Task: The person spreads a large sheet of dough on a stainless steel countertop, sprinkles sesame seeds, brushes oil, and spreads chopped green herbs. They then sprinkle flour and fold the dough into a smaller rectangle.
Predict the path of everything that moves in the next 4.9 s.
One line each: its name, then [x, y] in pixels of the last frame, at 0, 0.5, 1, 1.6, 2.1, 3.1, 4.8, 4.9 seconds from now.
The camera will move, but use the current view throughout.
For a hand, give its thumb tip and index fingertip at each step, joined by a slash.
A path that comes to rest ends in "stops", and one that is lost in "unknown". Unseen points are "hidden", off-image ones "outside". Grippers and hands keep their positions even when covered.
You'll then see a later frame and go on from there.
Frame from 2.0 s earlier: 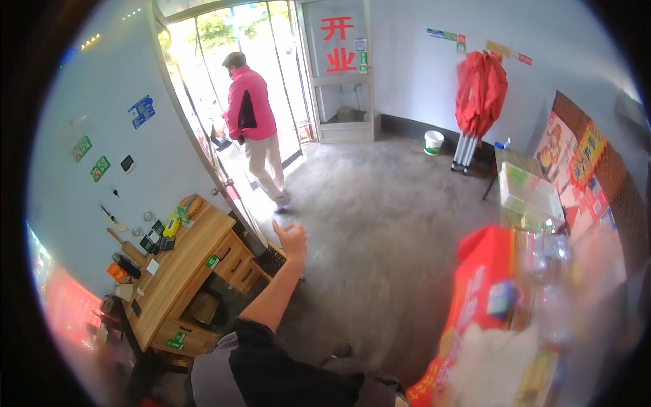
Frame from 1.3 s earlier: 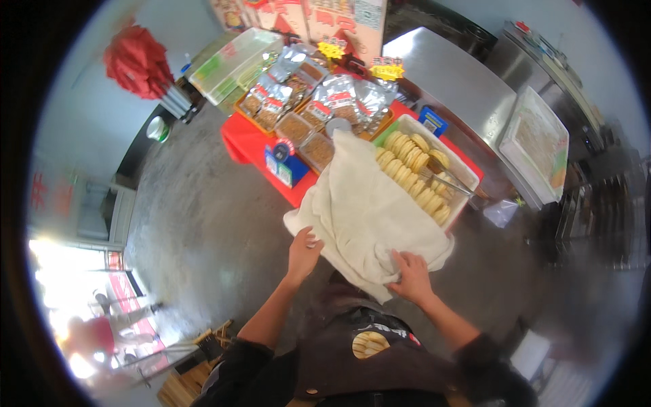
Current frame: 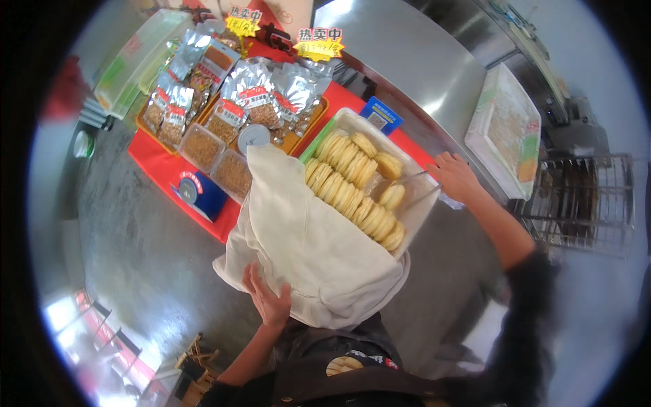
metal tongs: [419, 187] [399, 170] [403, 168] [396, 166] [390, 158] [382, 160] [416, 210] [417, 210]
round flatbread: [392, 196] [392, 196] [392, 196] [378, 180] stops
round flatbread: [389, 165] [389, 165] [389, 165] [389, 165] [388, 165] [386, 162] [390, 194] [391, 194]
left hand: [283, 285]/[255, 262] [307, 343]/[278, 344] [341, 359]/[318, 364] [340, 350]/[319, 355] [342, 332]/[320, 344] [327, 303]/[299, 301] [327, 299]/[299, 295] [327, 299]/[299, 295]
right hand: [443, 180]/[430, 168] [410, 170]/[408, 170] [416, 165]/[413, 158] [406, 149]/[405, 144] [390, 142]/[389, 145] [386, 158]/[395, 147] [406, 196]/[414, 204] [409, 196]/[416, 205]

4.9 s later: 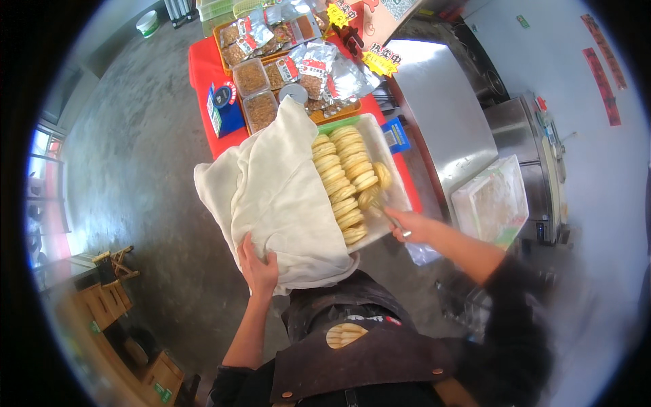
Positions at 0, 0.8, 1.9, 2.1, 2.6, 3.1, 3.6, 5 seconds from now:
white cloth cover: [277, 201] [275, 202] [275, 207] [278, 209] [279, 211] [275, 209] [276, 208] [327, 200]
metal tongs: [388, 216] [391, 179] [378, 196] [377, 199] [383, 192] [397, 195] [402, 183] [367, 155]
round flatbread: [382, 175] [386, 172] [379, 206] [378, 206] [376, 202] [371, 202] [371, 202] hidden
left hand: [270, 254]/[249, 233] [315, 246]/[305, 228] [319, 266]/[303, 253] [328, 273]/[310, 265] [327, 273]/[308, 267] [315, 262]/[296, 254] [266, 235]/[233, 224] [396, 235]/[383, 220]
right hand: [385, 208]/[387, 220] [397, 194]/[405, 191] [398, 197]/[393, 188] [393, 193]/[389, 188] [397, 191]/[390, 181] [415, 205]/[411, 186] [398, 211]/[407, 200] [384, 173]/[384, 156]

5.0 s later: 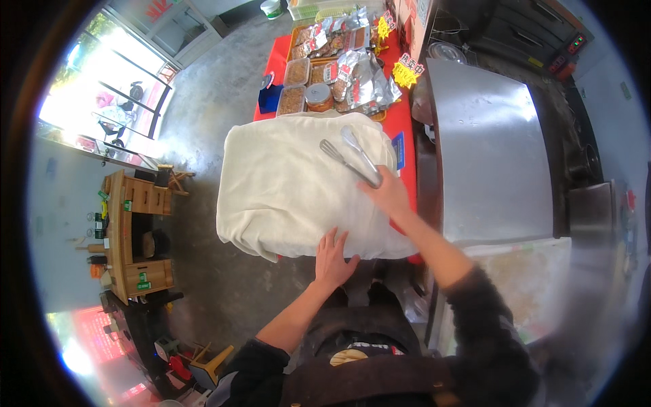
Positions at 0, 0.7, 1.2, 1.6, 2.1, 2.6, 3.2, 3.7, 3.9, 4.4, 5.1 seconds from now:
large dough sheet: hidden [612, 294] [612, 294] [612, 294] [612, 294] [612, 294] [617, 284] [616, 270] [614, 265] [619, 272] [626, 251]
left hand: [355, 257]/[346, 233] [417, 342]/[425, 338] [522, 395]/[530, 381] [589, 339]/[585, 340] [584, 281]/[581, 280] [606, 276]/[611, 268] [605, 277]/[611, 263] [609, 250]/[612, 235] [608, 251]/[610, 236] [609, 254]/[611, 240] [626, 238]/[621, 228]
right hand: [364, 184]/[377, 169] [402, 368]/[416, 356] [526, 397]/[532, 384] [526, 354]/[523, 351] [554, 338]/[550, 339] [589, 333]/[590, 334] [604, 293]/[608, 287] [608, 282]/[612, 281] [610, 260]/[613, 256] [609, 255]/[613, 245] [617, 243]/[620, 236]

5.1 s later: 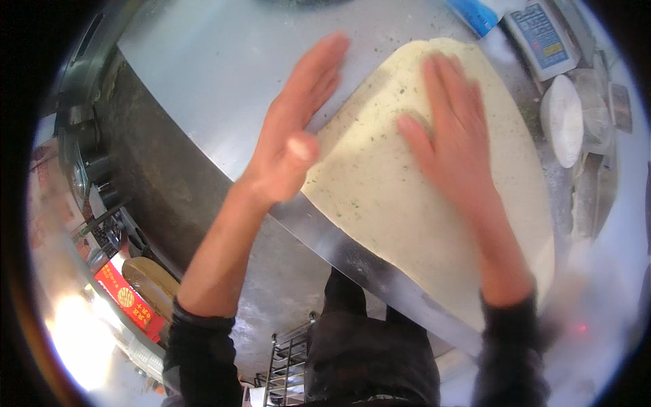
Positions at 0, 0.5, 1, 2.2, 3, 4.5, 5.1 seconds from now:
large dough sheet: [448, 193] [422, 173] [432, 213] [493, 210] [515, 245] [496, 290] [492, 284]
left hand: [300, 142]/[328, 46] [215, 18]/outside [203, 64]/[287, 13] [380, 181]/[341, 94] [460, 281]/[488, 234] [403, 259]/[371, 220] [465, 315]/[457, 292]
right hand: [375, 129]/[396, 63] [403, 174]/[418, 108] [400, 143]/[420, 92] [438, 147]/[469, 94] [480, 279]/[505, 251] [413, 288]/[403, 267] [478, 315]/[477, 301]

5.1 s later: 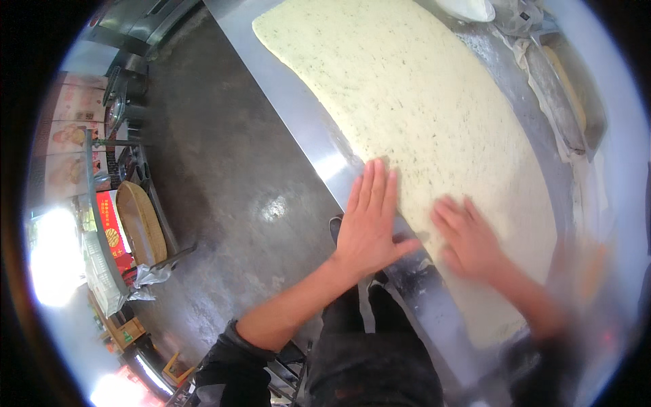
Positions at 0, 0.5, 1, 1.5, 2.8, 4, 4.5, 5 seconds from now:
large dough sheet: [427, 137] [429, 144] [434, 141] [443, 168] [433, 149] [488, 213] [475, 219] [473, 213]
left hand: [415, 235]/[386, 164] [404, 215]/[350, 150] [419, 304]/[402, 250] [447, 308]/[423, 261] [383, 223]/[342, 169] [490, 323]/[513, 299] [501, 284]/[528, 254] [454, 315]/[485, 294]
right hand: [439, 248]/[430, 210] [387, 87]/[388, 55] [396, 211]/[385, 167] [424, 144]/[430, 106] [402, 121]/[417, 88] [519, 309]/[540, 297] [488, 313]/[513, 298] [504, 295]/[529, 282]

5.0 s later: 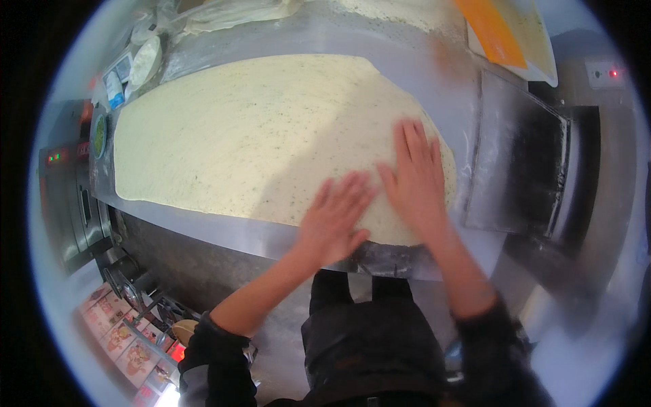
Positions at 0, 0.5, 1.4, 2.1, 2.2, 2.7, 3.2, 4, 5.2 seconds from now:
large dough sheet: [285, 140] [287, 130] [275, 118] [282, 128] [279, 126] [303, 145] [275, 137] [253, 135] [253, 135]
left hand: [360, 228]/[366, 183] [176, 175]/[151, 168] [135, 184]/[121, 182] [140, 183]/[124, 181] [141, 182]/[126, 181] [145, 165]/[129, 162] [438, 207]/[438, 165] outside [78, 162]/[93, 140]
right hand: [381, 165]/[399, 124] [367, 218]/[367, 177] [161, 136]/[161, 111] [294, 88]/[315, 58] [347, 100]/[380, 79] [324, 101]/[351, 67] [476, 236]/[467, 197] outside [53, 158]/[57, 158]

